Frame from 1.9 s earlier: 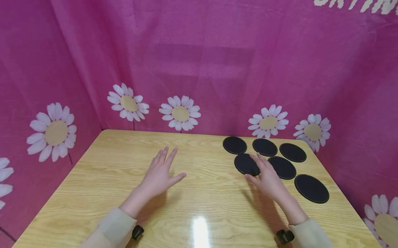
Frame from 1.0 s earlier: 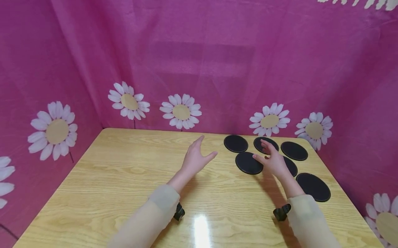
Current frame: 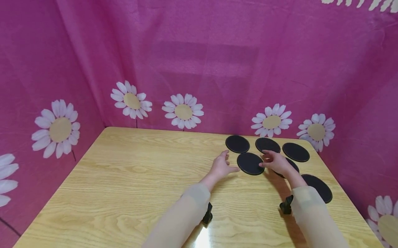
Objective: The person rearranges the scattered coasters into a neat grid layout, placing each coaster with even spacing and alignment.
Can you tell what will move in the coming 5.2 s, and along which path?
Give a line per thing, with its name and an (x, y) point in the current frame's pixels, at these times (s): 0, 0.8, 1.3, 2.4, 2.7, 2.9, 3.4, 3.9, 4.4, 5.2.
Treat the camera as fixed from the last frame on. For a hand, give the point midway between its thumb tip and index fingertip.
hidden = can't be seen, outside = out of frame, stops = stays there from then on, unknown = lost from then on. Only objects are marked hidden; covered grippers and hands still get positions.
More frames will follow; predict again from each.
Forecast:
round black coaster: (251, 164) (251, 164) (248, 165) (241, 161) (239, 159) (236, 157) (228, 152) (214, 153) (201, 151) (187, 157)
left hand: (235, 157) (243, 162) (240, 160) (234, 155) (231, 153) (229, 151) (220, 146) (207, 146) (196, 144) (182, 151)
right hand: (260, 155) (259, 157) (258, 158) (250, 153) (248, 151) (246, 150) (238, 146) (225, 147) (214, 147) (200, 154)

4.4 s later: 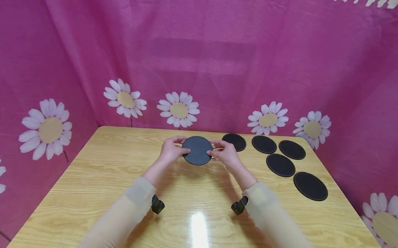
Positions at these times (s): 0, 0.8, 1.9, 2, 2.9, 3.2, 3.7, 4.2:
round black coaster: (197, 150) (182, 157) (178, 160) stops
left hand: (192, 143) (178, 150) (174, 153) (174, 154) (174, 152) (176, 149) (190, 145) (204, 141)
right hand: (210, 146) (196, 153) (191, 156) (192, 156) (193, 154) (197, 152) (211, 143) (237, 134)

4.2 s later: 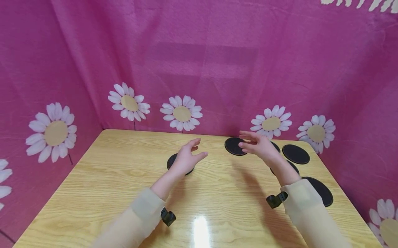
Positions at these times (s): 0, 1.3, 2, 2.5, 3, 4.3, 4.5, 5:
round black coaster: (285, 169) (285, 169) (285, 169) (282, 170) (273, 172) (261, 172) (259, 171) (252, 166)
left hand: (206, 144) (244, 162) (251, 167) (253, 169) (254, 169) (252, 172) (250, 170) (242, 163)
right hand: (240, 138) (288, 151) (293, 162) (290, 166) (281, 167) (269, 165) (268, 163) (263, 159)

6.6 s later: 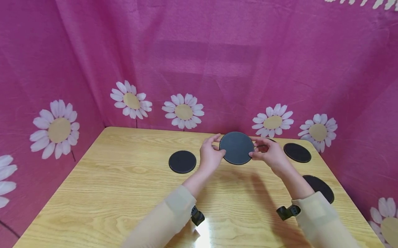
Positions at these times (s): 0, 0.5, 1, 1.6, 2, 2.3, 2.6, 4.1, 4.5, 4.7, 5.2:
round black coaster: (237, 148) (226, 149) (216, 153) (211, 158) (210, 159) (210, 160) (211, 161) stops
left hand: (224, 142) (215, 143) (207, 146) (204, 150) (204, 152) (204, 154) (204, 155) (202, 157) (203, 155) (205, 156) (212, 154)
right hand: (250, 145) (240, 147) (230, 151) (224, 156) (222, 157) (222, 159) (222, 160) (222, 162) (223, 159) (225, 158) (236, 153)

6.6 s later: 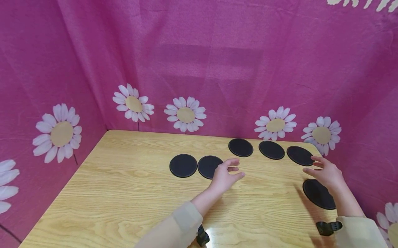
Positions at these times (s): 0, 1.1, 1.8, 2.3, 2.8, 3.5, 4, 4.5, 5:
round black coaster: (320, 194) hidden (308, 189) (294, 186) (285, 184) (281, 184) (278, 181) (273, 175) (267, 168)
left hand: (243, 165) (248, 175) (259, 182) (265, 185) (267, 185) (268, 184) (265, 182) (261, 174) (255, 165)

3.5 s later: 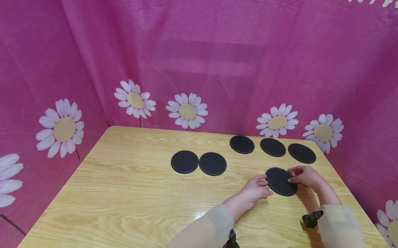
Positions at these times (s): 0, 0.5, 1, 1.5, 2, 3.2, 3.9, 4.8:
round black coaster: (282, 181) (279, 179) (274, 172) (268, 165) (256, 161) (242, 164) stops
left hand: (269, 181) (266, 179) (262, 172) (256, 162) (244, 156) (233, 157) stops
right hand: (287, 174) (285, 171) (281, 166) (276, 160) (265, 155) (252, 160) (251, 162) (250, 163)

